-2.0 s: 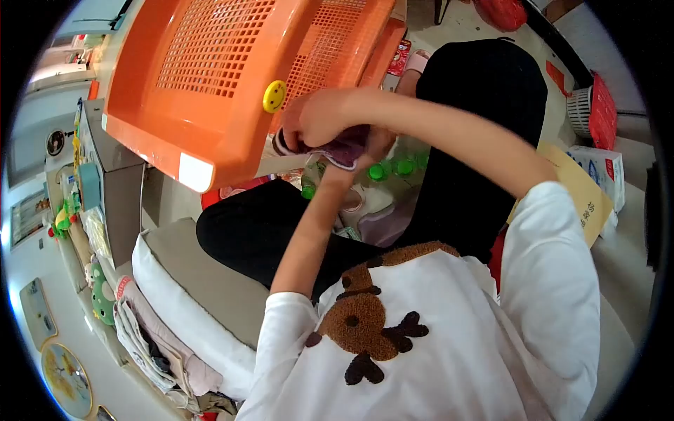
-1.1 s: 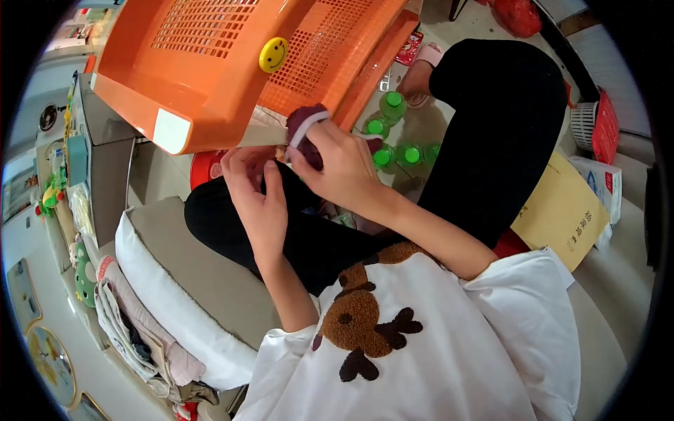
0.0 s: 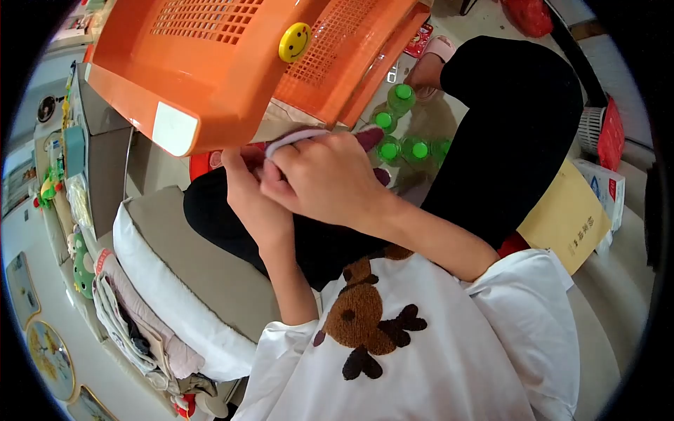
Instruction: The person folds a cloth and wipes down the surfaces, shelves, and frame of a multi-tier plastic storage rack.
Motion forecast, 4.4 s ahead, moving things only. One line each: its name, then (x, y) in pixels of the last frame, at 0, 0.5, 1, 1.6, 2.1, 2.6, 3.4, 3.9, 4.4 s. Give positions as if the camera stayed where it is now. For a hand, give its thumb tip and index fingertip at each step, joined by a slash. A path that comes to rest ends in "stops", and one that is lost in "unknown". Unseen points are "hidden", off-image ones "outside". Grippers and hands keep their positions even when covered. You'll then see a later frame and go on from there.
purple cloth with white trim: (316, 139) (309, 149) (378, 155) (350, 172) (341, 180) (351, 180) (341, 202) (371, 175) (300, 134)
left hand: (267, 158)/(246, 141) (261, 167)/(244, 137) (350, 185)/(348, 157) (317, 199)/(307, 173) (282, 209)/(278, 196) (334, 203)/(318, 183) (308, 247)/(310, 230) (351, 246)/(358, 224) (214, 103)/(201, 76)
right hand: (273, 175)/(290, 172) (291, 162)/(303, 162) (414, 146)/(387, 100) (401, 206)/(396, 164) (399, 175)/(407, 151) (371, 187)/(349, 172) (360, 210)/(340, 177) (367, 192)/(379, 132) (289, 175)/(271, 166)

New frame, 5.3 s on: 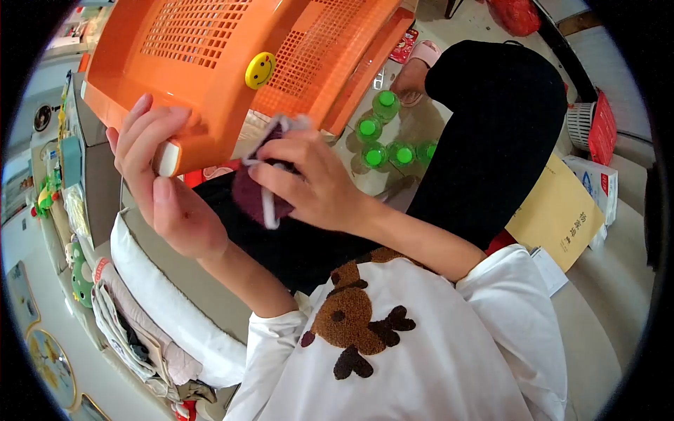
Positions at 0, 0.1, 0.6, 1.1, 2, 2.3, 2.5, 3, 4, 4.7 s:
purple cloth with white trim: (268, 174) (231, 184) (298, 114) (100, 129) (133, 154) (120, 139) (121, 128) (224, 69) outside hidden
left hand: (167, 174)/(178, 115) (162, 192)/(159, 113) (145, 194)/(165, 122) (216, 151)/(124, 182) (230, 146)/(132, 164) (229, 146)/(123, 161) (235, 146)/(132, 157) (218, 159)/(142, 143) (217, 140)/(154, 131) (176, 130)/(168, 75)
right hand: (271, 186)/(259, 174) (248, 214)/(240, 203) (290, 125)/(313, 92) (126, 107)/(102, 94) (188, 167)/(106, 177) (144, 141)/(99, 153) (138, 130)/(98, 136) (276, 77)/(165, 55) (275, 14)/outside unknown

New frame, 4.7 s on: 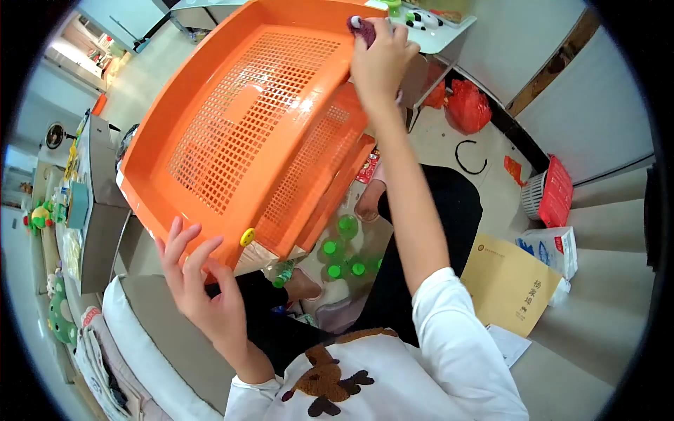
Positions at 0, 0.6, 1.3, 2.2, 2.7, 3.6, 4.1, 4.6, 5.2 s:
purple cloth with white trim: (363, 29) (329, 154) (280, 198) (227, 190) (247, 131) (208, 171) (273, 83) (270, 97) (226, 171)
left hand: (210, 261)/(210, 238) (269, 215)/(268, 165) (307, 249)/(301, 239) (310, 233)/(297, 209) (305, 228)/(295, 206) (298, 231)/(288, 212) (295, 234)/(284, 217) (296, 232)/(285, 217) (300, 240)/(291, 229)
right hand: (359, 38)/(368, 25) (326, 117)/(341, 115) (258, 214)/(257, 213) (192, 185)/(201, 184) (231, 108)/(234, 115) (182, 186)/(181, 182) (245, 79)/(248, 78) (260, 73)/(257, 81) (205, 165)/(206, 168)

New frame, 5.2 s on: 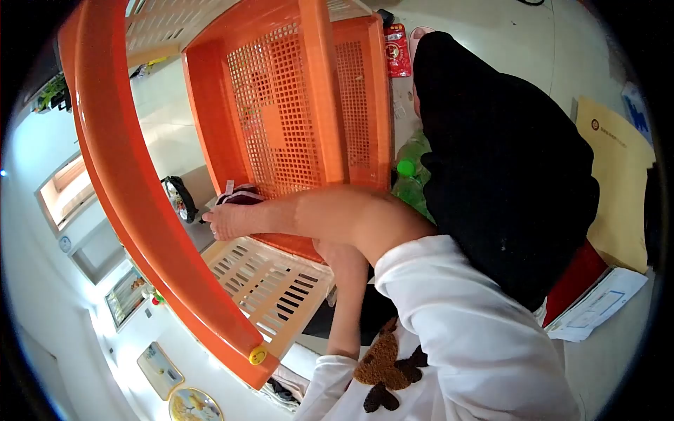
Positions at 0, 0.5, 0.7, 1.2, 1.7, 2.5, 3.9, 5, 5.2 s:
purple cloth with white trim: (238, 197) (205, 48) (207, 50) (236, 42) (265, 43) (314, 182) (334, 211) (369, 20) (361, 115)
left hand: (356, 224)/(341, 213) (345, 225)/(329, 217) (347, 219)/(328, 212) (355, 201)/(331, 205) (353, 195)/(334, 204) (368, 288)/(354, 277) (391, 312)/(384, 292) (358, 188)/(327, 170) (364, 153)/(328, 137)
right hand: (215, 211)/(217, 216) (179, 74)/(179, 75) (178, 79)/(178, 75) (206, 65)/(205, 57) (242, 72)/(239, 64) (295, 210)/(285, 203) (343, 219)/(329, 196) (317, 39)/(299, 24) (328, 135)/(307, 119)

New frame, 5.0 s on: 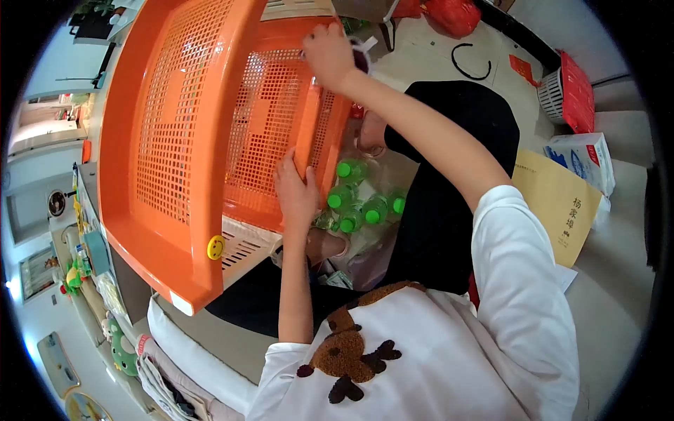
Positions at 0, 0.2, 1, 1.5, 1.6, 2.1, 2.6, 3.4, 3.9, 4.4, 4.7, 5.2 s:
purple cloth with white trim: (355, 58) (328, 112) (353, 23) (312, 26) (300, 29) (241, 38) (281, 30) (348, 40) (333, 47) (338, 10) (357, 29) (346, 22)
left hand: (308, 169)/(290, 147) (320, 144)/(299, 124) (315, 139)/(294, 128) (317, 146)/(296, 135) (314, 147)/(293, 136) (307, 156)/(296, 147) (315, 145)/(296, 135) (324, 142)/(302, 131) stops
right hand: (320, 59)/(315, 46) (302, 119)/(293, 103) (309, 17)/(304, 7) (268, 22)/(271, 14) (256, 25)/(261, 17) (205, 42)/(207, 39) (247, 33)/(250, 28) (324, 41)/(323, 41) (310, 61)/(313, 46) (316, 20)/(311, 6) (319, 20)/(318, 6) (310, 19)/(304, 10)

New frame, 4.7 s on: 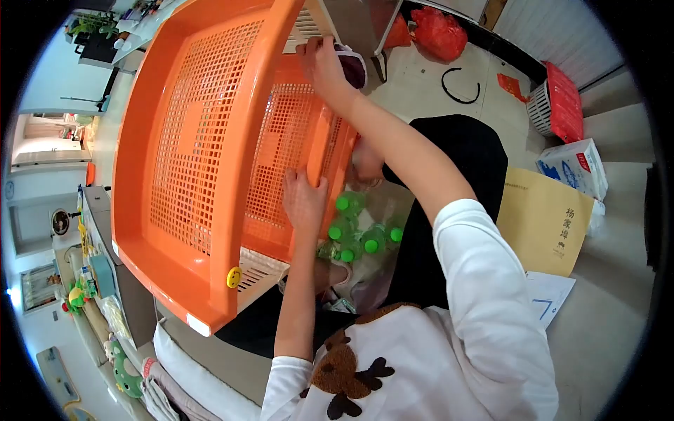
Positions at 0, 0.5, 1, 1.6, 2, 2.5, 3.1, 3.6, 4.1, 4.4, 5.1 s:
purple cloth with white trim: (350, 67) (339, 62) (342, 74) (326, 56) (308, 53) (292, 85) (297, 83) (266, 89) (261, 86) (266, 85) (259, 86)
left hand: (319, 178)/(301, 168) (320, 178)/(302, 167) (322, 178)/(304, 166) (324, 177)/(303, 167) (320, 182)/(299, 169) (320, 185)/(299, 174) (317, 196)/(303, 187) (316, 186)/(301, 181) (316, 187)/(301, 181) (316, 190)/(301, 184) (319, 183)/(306, 175)
right hand: (314, 60)/(312, 46) (306, 60)/(300, 52) (310, 52)/(315, 43) (308, 62)/(316, 54) (300, 58)/(313, 48) (253, 68)/(257, 63) (272, 51)/(277, 53) (230, 71)/(237, 65) (233, 74)/(242, 62) (232, 78)/(250, 54) (224, 79)/(228, 68)

